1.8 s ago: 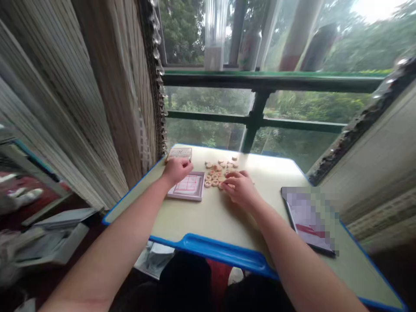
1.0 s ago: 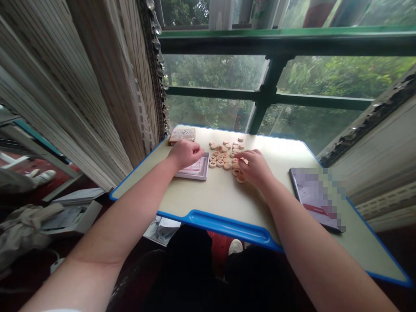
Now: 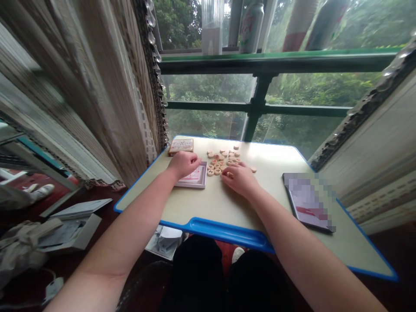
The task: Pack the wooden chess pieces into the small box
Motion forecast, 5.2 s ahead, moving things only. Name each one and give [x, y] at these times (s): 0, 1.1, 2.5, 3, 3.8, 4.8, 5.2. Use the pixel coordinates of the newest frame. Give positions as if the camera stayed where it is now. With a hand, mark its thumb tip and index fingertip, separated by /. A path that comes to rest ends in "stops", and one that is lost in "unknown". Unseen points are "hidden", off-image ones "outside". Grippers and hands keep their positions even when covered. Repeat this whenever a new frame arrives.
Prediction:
right hand: [223, 175]/[223, 177] [223, 175]/[222, 176] [227, 167]/[226, 172] [226, 167]/[226, 172] [225, 173]/[225, 173] stops

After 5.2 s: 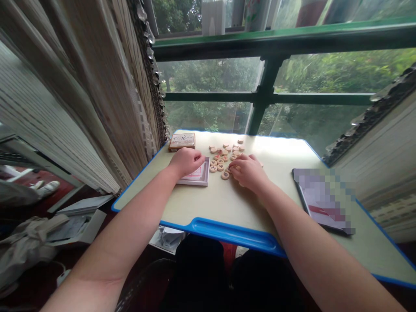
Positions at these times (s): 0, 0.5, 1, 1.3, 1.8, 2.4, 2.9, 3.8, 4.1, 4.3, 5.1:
left hand: [204, 157]/[197, 165] [204, 157]/[197, 165] [208, 158]/[199, 167] [212, 158]/[206, 167] [200, 145]/[212, 146] [210, 161]/[211, 159] [213, 167]/[209, 158] stops
right hand: [231, 167]/[229, 169] [244, 164]/[241, 165] [239, 168]/[241, 169] [238, 168]/[240, 172] [235, 168]/[238, 165] [237, 170]/[239, 172] [242, 172]/[236, 168] [244, 179]/[242, 178] [247, 189]/[245, 184] [246, 186]/[243, 182] [242, 183]/[242, 182]

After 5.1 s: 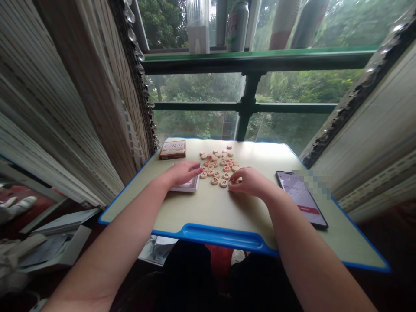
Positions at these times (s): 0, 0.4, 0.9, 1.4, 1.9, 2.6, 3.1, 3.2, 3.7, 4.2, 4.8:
small white box tray with red grid sheet: [186, 182] [186, 182] [185, 186] [185, 185] [182, 181] [185, 188] [189, 196] [188, 201] [198, 209] [203, 207] [207, 209]
left hand: [203, 168]/[201, 164] [203, 170]/[201, 165] [201, 166]/[201, 168] [201, 168]/[200, 169] [182, 159]/[183, 163] [187, 163]/[185, 161] [195, 176]/[193, 179] [196, 180]/[193, 183] [205, 188]/[202, 190] [195, 186]/[204, 182] [197, 189]/[193, 189]
right hand: [231, 186]/[231, 185] [231, 182]/[231, 182] [233, 181]/[231, 181] [235, 184]/[232, 181] [224, 171]/[221, 168] [218, 180]/[217, 177] [220, 178]/[219, 178] [221, 178]/[219, 178] [223, 175]/[218, 176] [225, 173]/[220, 176] [222, 173]/[221, 175]

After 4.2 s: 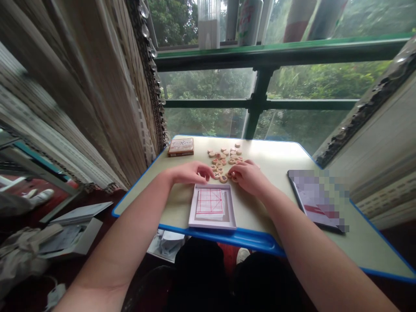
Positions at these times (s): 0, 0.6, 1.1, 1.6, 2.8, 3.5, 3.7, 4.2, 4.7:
small white box tray with red grid sheet: [213, 205] [217, 208] [223, 206] stops
round wooden chess piece: hidden hidden hidden hidden hidden hidden hidden [231, 178] [217, 190]
left hand: [205, 184]/[214, 180] [207, 187]/[202, 187] [211, 188]/[208, 187] [215, 167]/[208, 173] [216, 172]/[212, 175] [213, 173]/[210, 176] [212, 171]/[209, 174] [215, 169]/[212, 172] [218, 176]/[212, 182]
right hand: [235, 172]/[229, 174] [231, 172]/[230, 174] [234, 171]/[228, 173] [230, 173]/[227, 173] [230, 176]/[227, 173] [229, 175]/[226, 172] [230, 175]/[226, 173] [228, 175]/[227, 173] [216, 191]/[216, 189]

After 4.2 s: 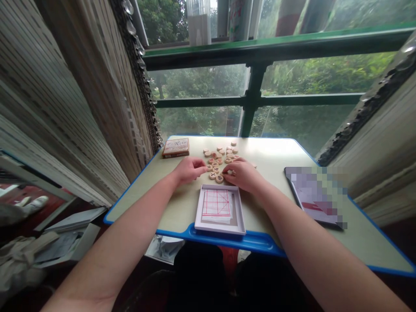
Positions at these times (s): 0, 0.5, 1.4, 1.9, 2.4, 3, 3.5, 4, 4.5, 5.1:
round wooden chess piece: [227, 178] [212, 191] [205, 192] [205, 193] [210, 196] stops
left hand: [210, 169]/[207, 173] [213, 177]/[207, 182] [212, 181]/[204, 187] [211, 182]/[205, 187] [211, 182]/[204, 186] [211, 172]/[207, 177] [212, 173]/[209, 176] [210, 175]/[211, 175] stops
right hand: [224, 175]/[223, 173] [211, 192]/[211, 190] [207, 195]/[204, 193] [205, 195]/[203, 192] [209, 200]/[209, 199] [241, 166]/[240, 168] [243, 169]/[243, 172] [236, 175]/[235, 176] [233, 177]/[232, 178] [229, 176]/[231, 173]

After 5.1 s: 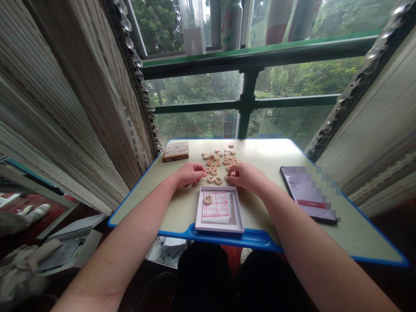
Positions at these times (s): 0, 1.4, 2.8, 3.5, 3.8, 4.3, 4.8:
round wooden chess piece: [218, 180] [218, 180] [218, 180] [220, 180] [221, 178] [221, 180] [221, 191]
right hand: [227, 177]/[228, 174] [228, 177]/[226, 175] [230, 170]/[230, 169] [218, 174]/[221, 181] [222, 174]/[220, 176] [219, 178]/[221, 176] [220, 196]/[219, 191]

